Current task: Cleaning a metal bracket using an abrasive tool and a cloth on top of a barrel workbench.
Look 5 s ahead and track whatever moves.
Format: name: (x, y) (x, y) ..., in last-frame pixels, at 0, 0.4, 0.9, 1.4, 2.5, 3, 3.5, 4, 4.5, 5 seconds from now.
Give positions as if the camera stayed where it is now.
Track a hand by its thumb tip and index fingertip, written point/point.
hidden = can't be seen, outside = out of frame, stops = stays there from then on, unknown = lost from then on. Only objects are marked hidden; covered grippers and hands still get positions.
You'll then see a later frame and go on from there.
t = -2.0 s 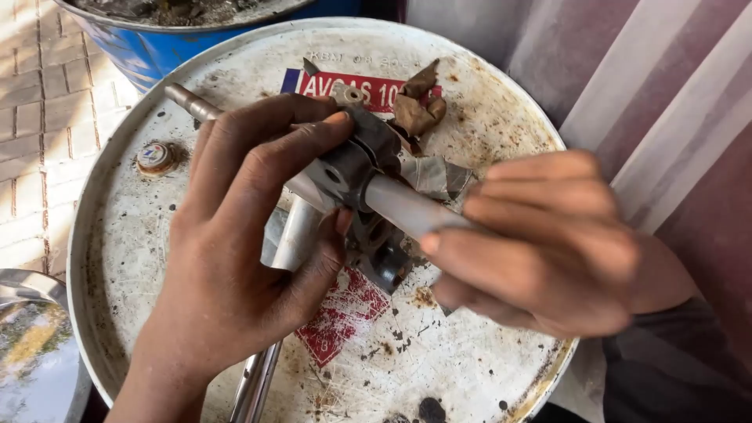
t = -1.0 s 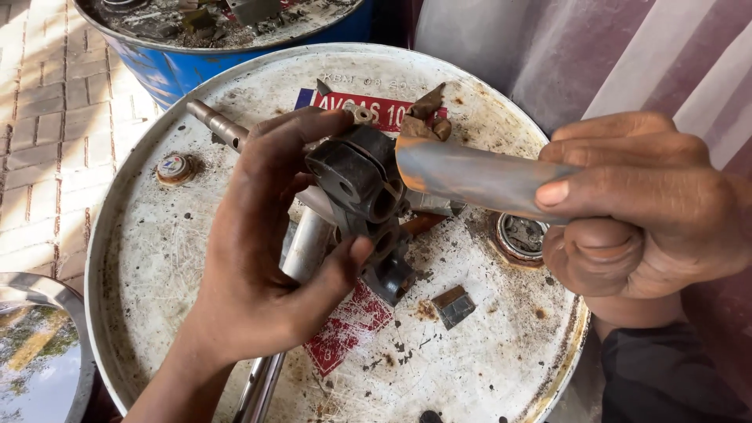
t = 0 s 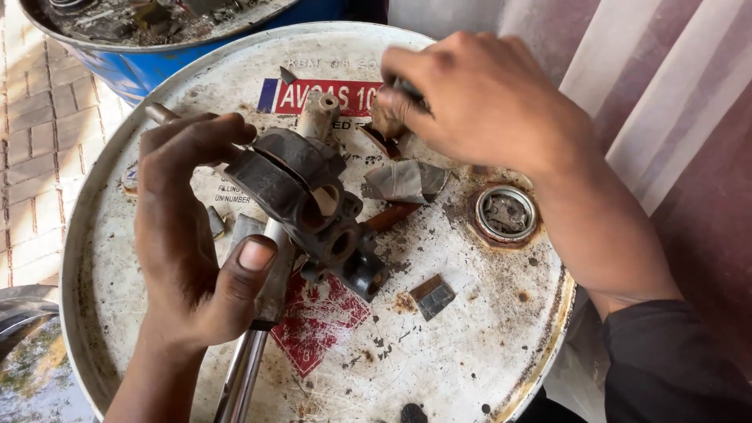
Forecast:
dark metal bracket with shaft and strut: (300, 192) (294, 197) (294, 197) (294, 197) (285, 187) (294, 174) (296, 184) (287, 180) (286, 189) (288, 189)
rolled gray sandpaper: (405, 90) (334, 105) (253, 125) (216, 107) (204, 105) (222, 107) (230, 73) (231, 80) (219, 95) (224, 98)
brown cloth rag: (388, 118) (388, 118) (386, 119) (438, 73) (355, 235) (354, 227) (459, 194) (330, 242) (365, 282) (352, 313)
left hand: (253, 244)/(231, 133) (142, 193)/(211, 137) (224, 161)/(232, 128) (178, 143)/(189, 160) (263, 224)/(245, 140) (278, 208)/(252, 132) (268, 214)/(252, 134) (267, 223)/(250, 136) (260, 234)/(250, 146) (265, 229)/(245, 144)
right hand: (385, 103)/(401, 88) (341, 114)/(335, 85) (395, 158)/(398, 96) (474, 22)/outside (312, 290)/(349, 235) (336, 271)/(343, 229) (454, 243)/(430, 146) (322, 237)/(354, 211) (359, 334)/(288, 257) (348, 399)/(265, 242)

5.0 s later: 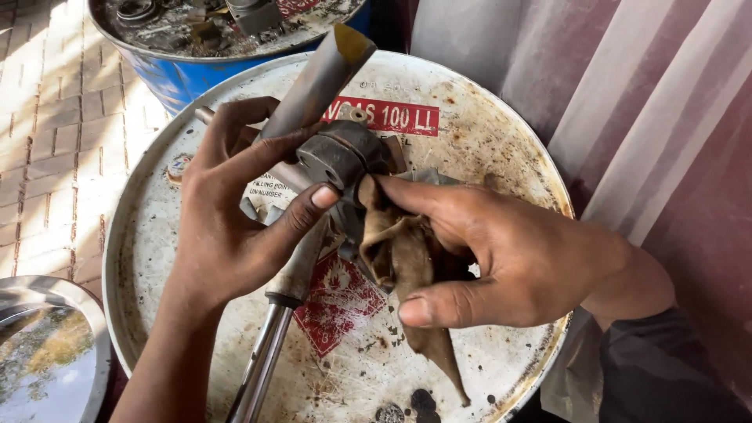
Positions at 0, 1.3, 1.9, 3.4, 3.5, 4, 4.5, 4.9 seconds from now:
dark metal bracket with shaft and strut: (343, 170) (346, 164) (344, 165) (348, 165) (349, 162) (343, 157) stops
rolled gray sandpaper: (311, 90) (312, 100) (304, 111) (370, 97) (376, 99) (379, 101) (394, 113) (378, 119)
brown cloth rag: (407, 253) (378, 222) (397, 216) (400, 215) (397, 208) (409, 185) (369, 190) (418, 200)
left hand: (331, 195)/(315, 130) (337, 192)/(320, 129) (338, 188)/(321, 126) (371, 229)/(367, 177) (372, 229)/(368, 178) (379, 232)/(372, 173) (392, 232)/(377, 175) (382, 238)/(373, 172)
right hand: (404, 314)/(333, 203) (364, 256)/(369, 193) (404, 263)/(368, 185) (407, 228)/(376, 187) (412, 215)/(389, 178) (484, 145)/(392, 135) (413, 158)/(417, 156) (488, 200)/(390, 161)

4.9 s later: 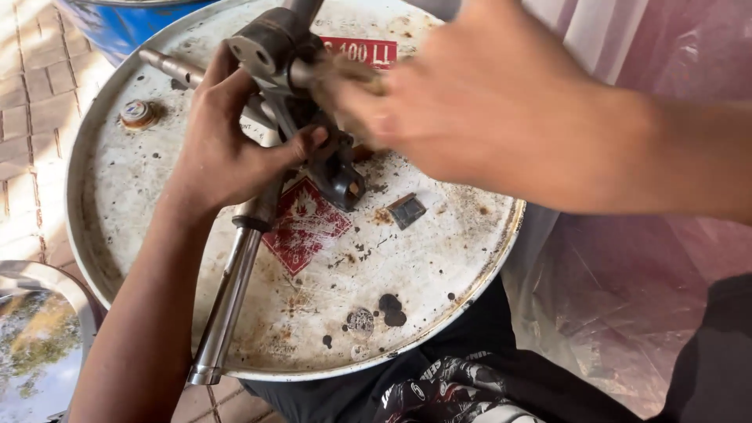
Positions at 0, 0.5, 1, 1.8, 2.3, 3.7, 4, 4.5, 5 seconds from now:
dark metal bracket with shaft and strut: (278, 68) (280, 73) (290, 76) (286, 65) (277, 62) (271, 58) stops
rolled gray sandpaper: (303, 11) outside outside (416, 39) (340, 76) (317, 76) (329, 91) (303, 71) (302, 73)
brown cloth rag: (347, 88) (404, 21) (360, 20) stops
left hand: (321, 135)/(307, 73) (316, 131)/(310, 82) (250, 66)/(260, 47) (262, 80)/(257, 31) (296, 102)/(250, 29) (299, 114)/(246, 3) (303, 116)/(248, 8) (305, 112)/(250, 2) (309, 110)/(254, 6)
right hand: (408, 78)/(317, 50) (428, 40)/(403, 8) (300, 26)/outside (463, 29)/(469, 17) (345, 128)/(325, 102) (319, 139)/(326, 101) (332, 175)/(334, 127) (294, 127)/(303, 94) (300, 125)/(309, 99)

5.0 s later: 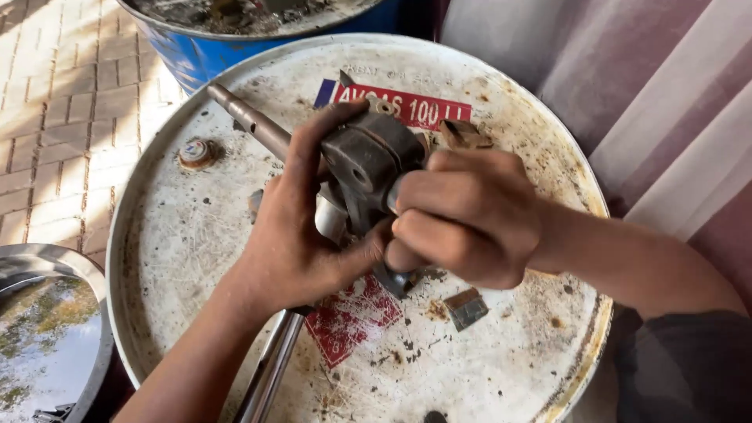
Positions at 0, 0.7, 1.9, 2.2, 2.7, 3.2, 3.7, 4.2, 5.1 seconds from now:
rolled gray sandpaper: (401, 195) (438, 218) (435, 205) (435, 203) (432, 197) (438, 193) (442, 207) (442, 198) (412, 201)
right hand: (390, 255)/(403, 223) (440, 318)/(452, 281) (403, 235)/(414, 211) (411, 223)/(395, 225) (422, 235)/(407, 203) (440, 222)/(405, 212) (374, 251)/(413, 212) (377, 204)/(399, 190) (417, 232)/(420, 214)

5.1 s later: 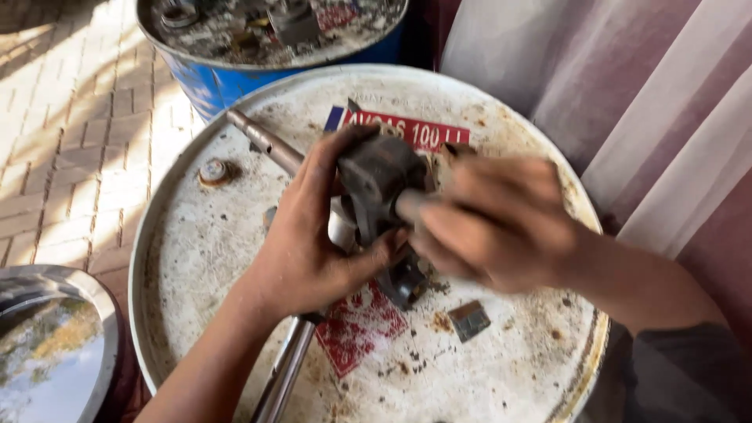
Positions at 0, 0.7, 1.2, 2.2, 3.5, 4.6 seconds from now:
rolled gray sandpaper: (417, 208) (415, 206) (450, 241) (432, 198) (437, 229) (420, 218)
right hand: (421, 234)/(424, 219) (434, 236)/(425, 205) (451, 316)/(451, 266) (407, 235)/(407, 209) (446, 306)/(450, 257) (424, 272)/(421, 236)

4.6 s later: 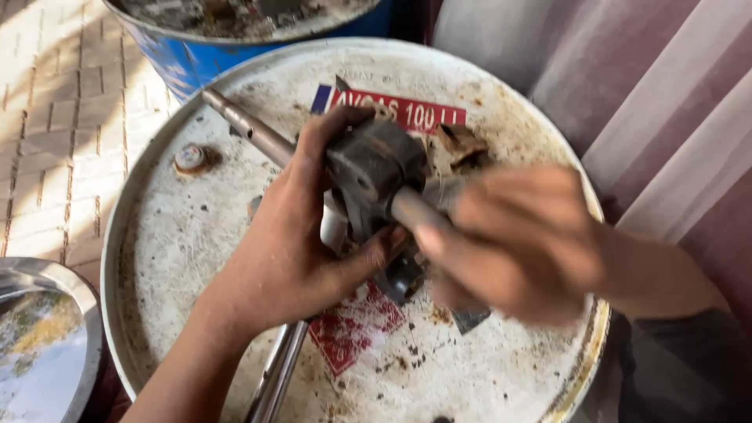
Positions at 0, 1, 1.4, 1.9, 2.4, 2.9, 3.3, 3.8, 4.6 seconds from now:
rolled gray sandpaper: (423, 217) (423, 217) (441, 232) (443, 235) (432, 222) (457, 255) (436, 212) (456, 233) (434, 237)
left hand: (392, 238)/(365, 120) (393, 242)/(364, 117) (407, 250)/(350, 105) (390, 238)/(360, 109) (400, 241)/(364, 115) (400, 246)/(360, 110) (400, 240)/(362, 110) (390, 240)/(362, 110) (386, 249)/(352, 105)
right hand: (428, 279)/(425, 238) (410, 300)/(424, 241) (401, 271)/(413, 210) (413, 266)/(430, 223) (390, 262)/(416, 189) (444, 331)/(469, 259) (409, 246)/(432, 186) (459, 298)/(475, 231) (424, 308)/(439, 256)

